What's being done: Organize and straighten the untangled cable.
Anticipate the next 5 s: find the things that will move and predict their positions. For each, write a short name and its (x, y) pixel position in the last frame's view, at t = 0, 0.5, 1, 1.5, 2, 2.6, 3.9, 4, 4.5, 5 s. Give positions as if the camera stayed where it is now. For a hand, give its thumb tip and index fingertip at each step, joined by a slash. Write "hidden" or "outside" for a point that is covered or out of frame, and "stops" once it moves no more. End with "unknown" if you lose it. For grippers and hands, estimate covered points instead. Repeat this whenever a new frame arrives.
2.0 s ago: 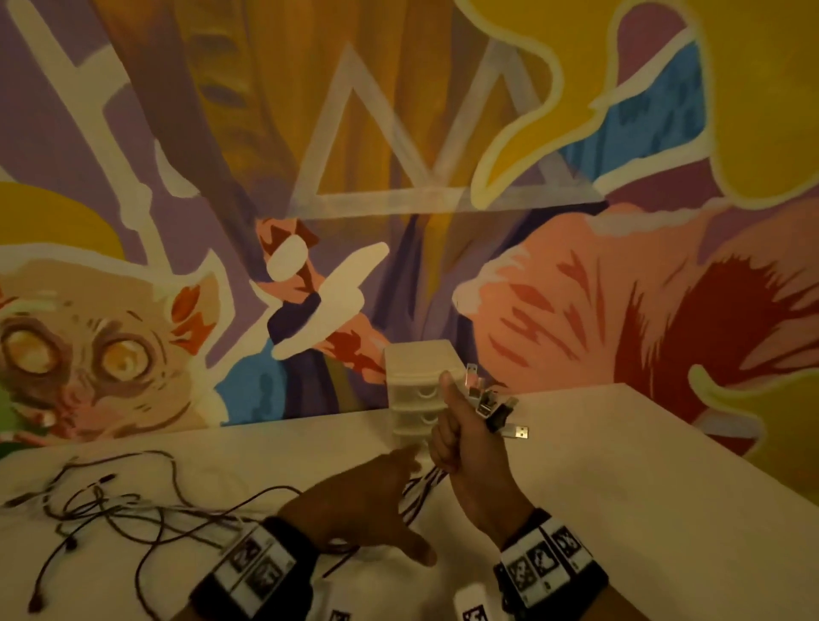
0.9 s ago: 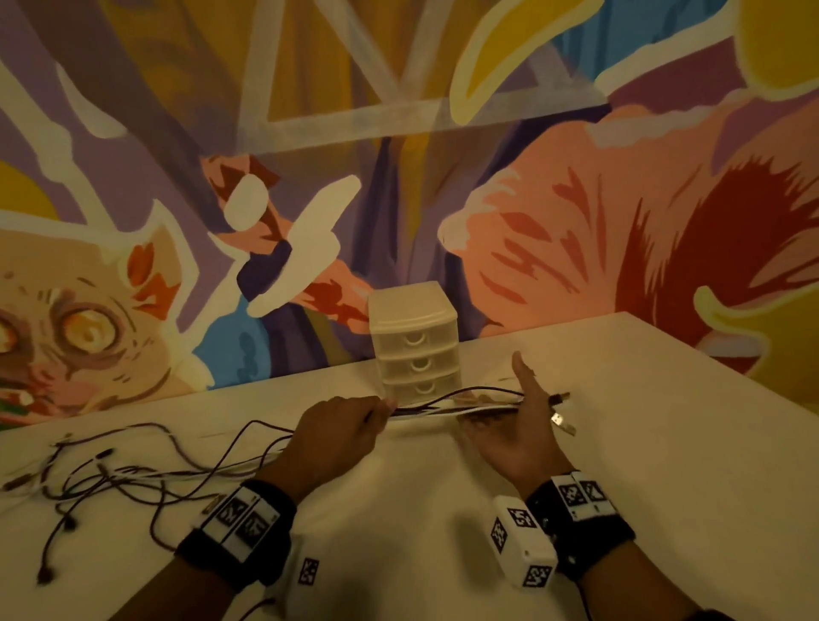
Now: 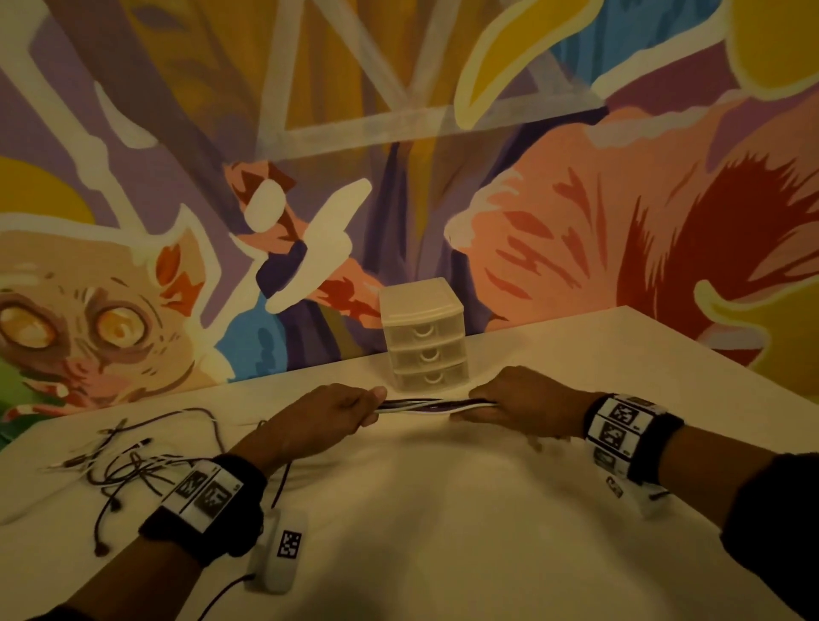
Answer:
bundle of black and white cables: (422, 406) (434, 412) (430, 437) (393, 434) (386, 445) (350, 444) (431, 372) (447, 383) (399, 425) (323, 429)
left hand: (383, 385)/(364, 427) (388, 395)/(366, 442) (397, 413)/(373, 451) (357, 421)/(334, 472) (354, 430)/(339, 454) (264, 462)/(258, 457) (424, 391)/(408, 389) (405, 405)/(396, 426) (305, 425)/(296, 454) (299, 404)/(293, 444)
right hand: (457, 415)/(482, 420) (497, 414)/(506, 397) (491, 474)/(482, 404) (451, 438)/(462, 426) (406, 487)/(402, 413) (430, 434)/(455, 436) (465, 372)/(478, 369) (489, 378)/(500, 375) (480, 418)/(505, 421) (343, 460)/(346, 440)

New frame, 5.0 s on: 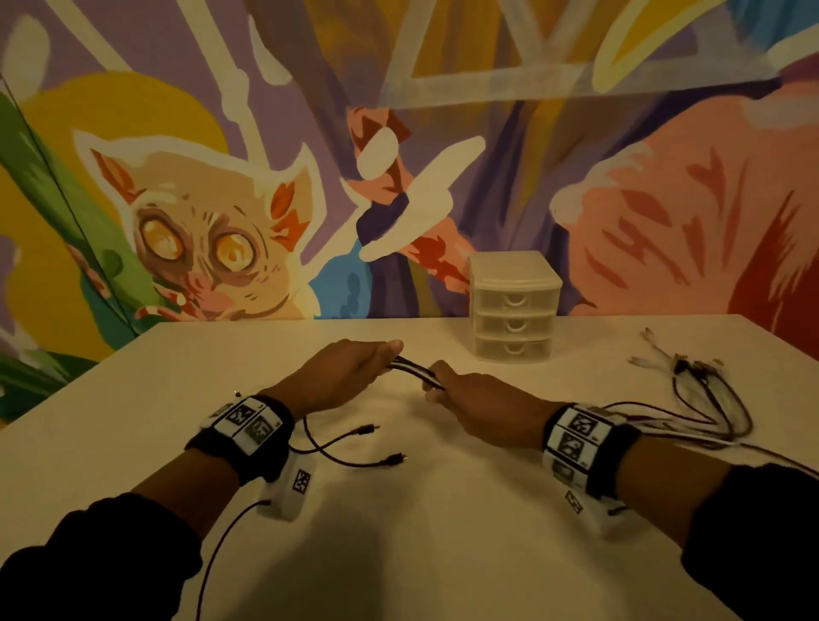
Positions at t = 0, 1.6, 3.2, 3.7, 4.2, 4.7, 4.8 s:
bundle of black and white cables: (415, 370) (411, 355) (411, 352) (458, 382) (440, 400) (522, 363) (505, 364)
left hand: (398, 343)/(387, 378) (317, 349)/(306, 358) unknown
right hand: (429, 402)/(431, 386) (498, 351)/(507, 356) (593, 384)/(613, 388) (582, 378)/(621, 413) (599, 376)/(642, 414) (535, 379)/(535, 411) (519, 390)/(503, 410)

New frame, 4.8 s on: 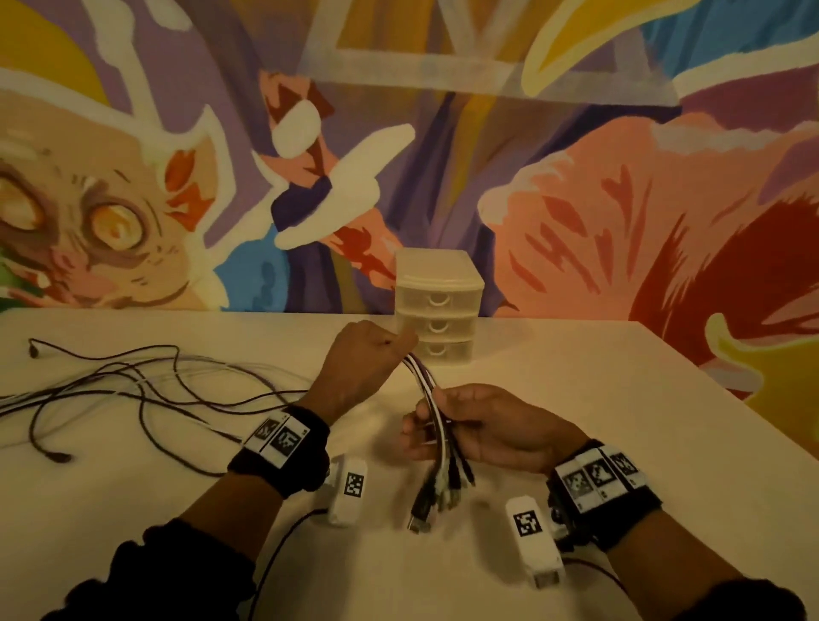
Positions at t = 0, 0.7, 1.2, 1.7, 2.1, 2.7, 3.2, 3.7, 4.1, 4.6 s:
bundle of black and white cables: (417, 369) (375, 357) (405, 361) (395, 375) (417, 362) (432, 360) (431, 365) (414, 364) stops
left hand: (418, 327)/(379, 366) (366, 322)/(374, 324) (356, 327)/(408, 347) (363, 337)/(385, 366) (410, 348)/(406, 347) (422, 365)/(416, 360) (407, 368)/(410, 371) (364, 329)/(416, 359) (386, 337)/(422, 373) (401, 353)/(404, 375)
right hand: (430, 396)/(413, 419) (419, 362)/(444, 384) (451, 309)/(456, 336) (431, 314)/(433, 350) (478, 308)/(457, 340) (500, 309)/(476, 342) (498, 310)/(484, 345) (461, 312)/(469, 348) (446, 313)/(438, 346) (439, 314)/(459, 343)

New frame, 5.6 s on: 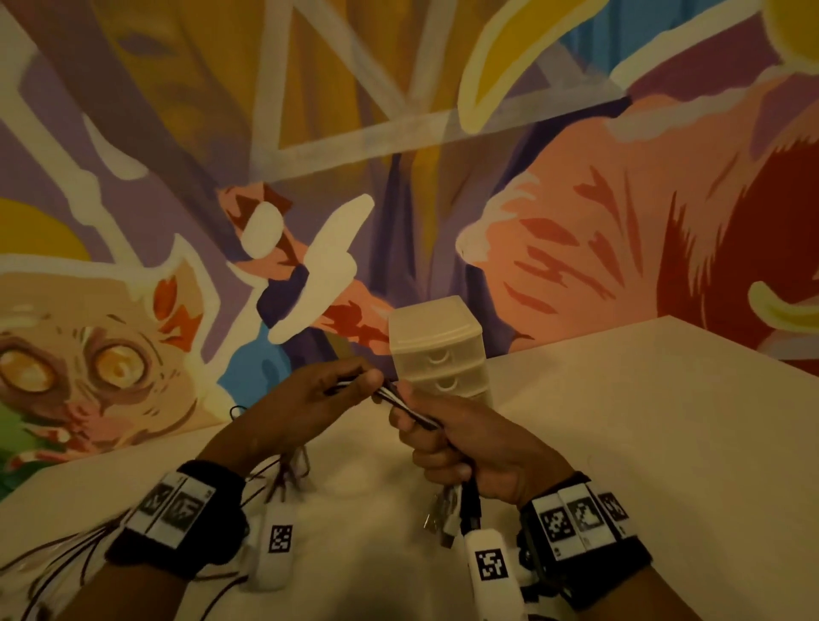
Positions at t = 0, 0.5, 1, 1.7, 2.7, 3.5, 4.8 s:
bundle of black and white cables: (390, 398) (399, 426) (392, 417) (371, 422) (404, 409) (435, 403) (445, 423)
left hand: (378, 372)/(385, 392) (409, 378)/(400, 430) (376, 406)/(378, 444) (357, 405)/(384, 440) (385, 411)/(392, 466) (416, 436)/(428, 464) (415, 463)/(409, 459)
right hand: (401, 382)/(404, 422) (409, 403)/(419, 431) (410, 398)/(415, 424) (380, 412)/(389, 457) (390, 407)/(406, 438) (407, 405)/(408, 427) (445, 385)/(435, 414)

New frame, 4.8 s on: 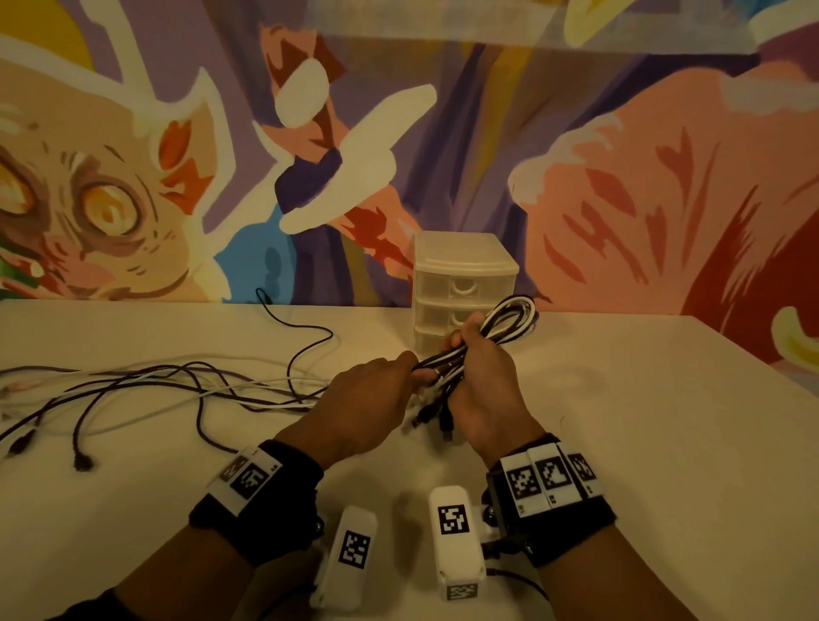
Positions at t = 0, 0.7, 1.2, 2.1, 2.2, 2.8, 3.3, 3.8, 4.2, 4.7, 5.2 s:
bundle of black and white cables: (461, 352) (487, 373) (473, 400) (434, 411) (415, 400) (394, 372) (381, 361) (376, 348) (371, 358) (368, 368) (414, 334)
left hand: (417, 385)/(411, 380) (439, 374)/(422, 406) (432, 405)/(376, 419) (410, 356)/(399, 354) (415, 355)/(384, 366) (388, 366)/(378, 322) (369, 364)/(386, 326) (368, 336)/(373, 307) (362, 348)/(366, 304) (374, 357)/(381, 347) (357, 318)/(333, 374)
right hand: (472, 314)/(456, 339) (547, 326)/(545, 333) (507, 278)/(487, 304) (370, 379)/(404, 413) (377, 443)/(405, 444) (402, 424)/(403, 420) (395, 413)/(403, 392) (384, 418)/(388, 377) (370, 400)/(379, 396) (339, 385)/(387, 437) (413, 338)/(440, 386)

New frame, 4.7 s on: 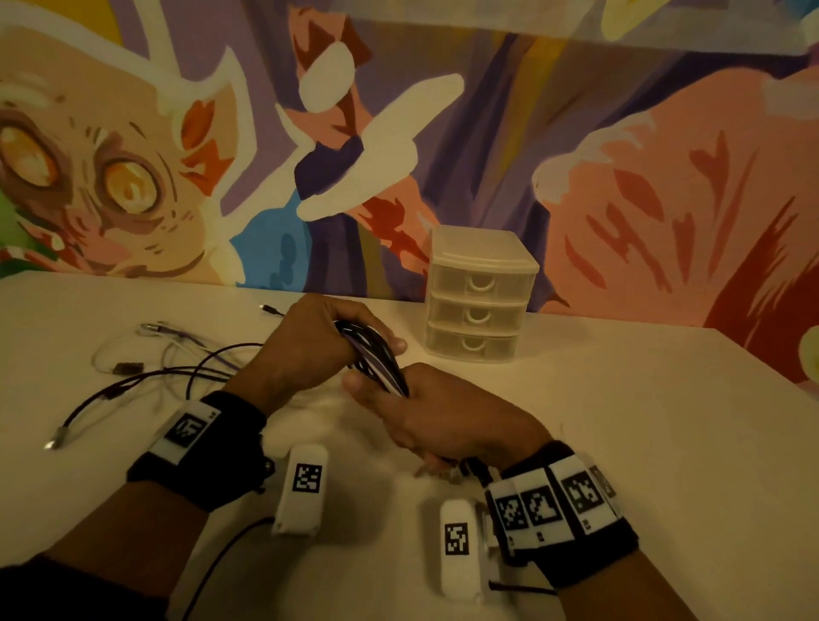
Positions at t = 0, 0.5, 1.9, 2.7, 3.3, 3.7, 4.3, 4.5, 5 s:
bundle of black and white cables: (377, 359) (427, 326) (465, 328) (478, 348) (558, 337) (517, 326) (427, 391) (410, 391) (442, 376)
left hand: (383, 349)/(391, 339) (370, 307)/(342, 363) (425, 327)/(424, 382) (432, 374)/(421, 395) (469, 394)/(457, 389) (453, 406)/(460, 376) (406, 357)/(390, 339) (404, 374)/(383, 351) (361, 359)/(353, 369)
right hand: (348, 374)/(393, 431) (426, 331)/(450, 381) (442, 293)/(424, 316) (495, 302)/(451, 317) (525, 291)/(521, 322) (475, 302)/(493, 333) (412, 302)/(404, 395) (359, 437)/(394, 436) (441, 424)/(452, 402)

